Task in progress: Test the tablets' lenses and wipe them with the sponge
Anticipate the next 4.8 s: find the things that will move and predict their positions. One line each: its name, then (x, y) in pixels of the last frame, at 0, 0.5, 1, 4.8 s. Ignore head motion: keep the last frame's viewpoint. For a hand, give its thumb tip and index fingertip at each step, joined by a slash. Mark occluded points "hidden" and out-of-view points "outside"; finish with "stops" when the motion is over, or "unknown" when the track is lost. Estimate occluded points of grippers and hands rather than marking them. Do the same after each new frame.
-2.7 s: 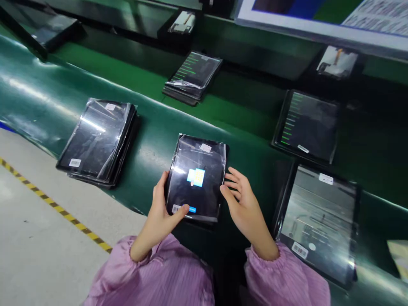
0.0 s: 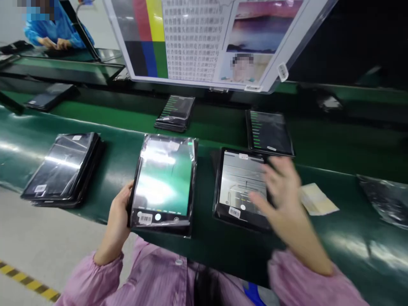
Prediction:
film-wrapped tablet: (164, 183) (149, 187) (151, 183) hidden
black tablet with barcode label: (245, 187) (245, 187) (245, 187) (248, 195)
white sponge: hidden (271, 179) (173, 180) hidden
tablet in wrinkled film: (50, 96) (50, 96) (50, 96) (158, 127)
left hand: (132, 187)/(142, 180) (136, 200)/(129, 186) (143, 209)/(124, 183) (155, 146)/(153, 143)
right hand: (250, 192)/(281, 156) (258, 188)/(289, 166) (173, 189)/(171, 172) (272, 197)/(260, 186)

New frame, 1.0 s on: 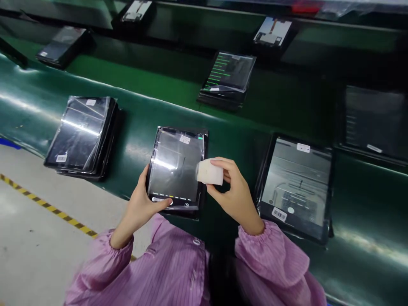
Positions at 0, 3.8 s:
black tablet with barcode label: (297, 187) (303, 200)
tablet in wrinkled film: (62, 45) (184, 98)
left hand: (170, 196)/(148, 164) (183, 123)/(181, 119)
right hand: (209, 182)/(209, 163) (375, 225)/(338, 198)

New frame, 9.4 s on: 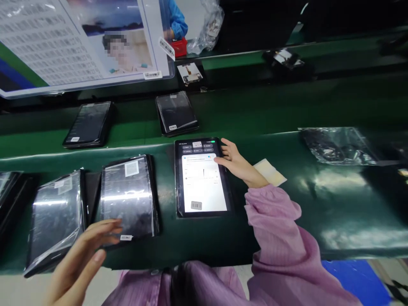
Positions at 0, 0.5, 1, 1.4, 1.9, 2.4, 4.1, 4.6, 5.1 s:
black tablet with barcode label: (201, 176) (202, 176) (200, 176) (202, 174) (202, 174) (201, 175) (303, 99) stops
tablet in wrinkled film: (56, 219) (56, 219) (56, 219) (56, 219) (56, 219) (56, 219) (56, 219) (56, 219) (76, 213)
left hand: (102, 242)/(110, 224) (164, 237)/(165, 206) (182, 232)/(174, 195) (181, 231)/(171, 194) unknown
right hand: (213, 156)/(220, 138) (221, 197)/(225, 151) (208, 174)/(217, 137) (220, 200)/(221, 149) (215, 190)/(221, 147) (198, 172)/(218, 144) unknown

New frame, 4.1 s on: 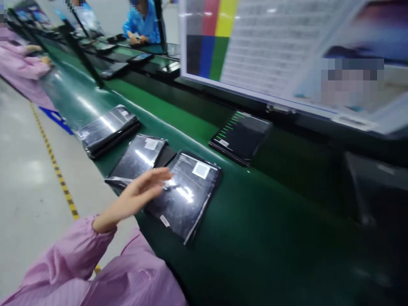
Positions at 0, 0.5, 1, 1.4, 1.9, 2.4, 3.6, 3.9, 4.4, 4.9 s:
tablet with green test list: (241, 137) (241, 137) (241, 137) (241, 137) (241, 137) (241, 137) (315, 164) (310, 163) (327, 165) (299, 156)
left hand: (162, 187)/(169, 169) (66, 159)/(64, 153) (166, 141)/(168, 129) (162, 144)/(168, 129) (166, 151)/(168, 131) (152, 192)/(156, 172) (143, 195)/(145, 178) (144, 195)/(147, 179) unknown

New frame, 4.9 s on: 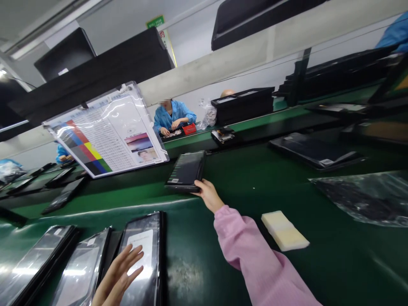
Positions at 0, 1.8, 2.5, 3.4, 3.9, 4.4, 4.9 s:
tablet in wrinkled film: (82, 268) (82, 268) (75, 268) (74, 267) (70, 282) stops
film-wrapped tablet: (140, 258) (135, 255) (130, 251) (131, 247) (132, 253) (127, 258) (104, 247)
tablet with green test list: (186, 171) (7, 262) stops
left hand: (122, 266)/(129, 247) outside (68, 270)/(48, 263) (53, 305)/(34, 287) (63, 294)/(65, 265) (98, 292)/(102, 263) (87, 280)/(79, 252)
right hand: (193, 177)/(193, 179) (138, 240)/(153, 210) (128, 263)/(145, 224) (122, 271)/(141, 229) (136, 254)/(150, 225) (145, 226)/(152, 218) (127, 217)/(126, 208)

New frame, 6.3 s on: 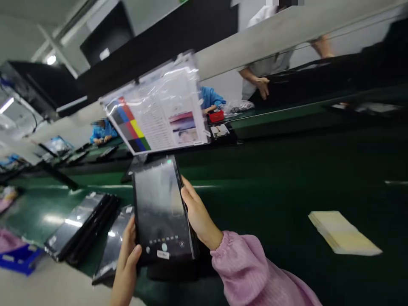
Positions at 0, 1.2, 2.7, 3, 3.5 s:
tablet in wrinkled film: (113, 245) (113, 245) (146, 206) (172, 179) (182, 164)
film-wrapped tablet: (163, 211) (221, 207) stops
right hand: (183, 184)/(177, 174) (176, 233)/(170, 225) (187, 192)/(183, 181) (195, 183)/(189, 177) (196, 181)/(186, 180)

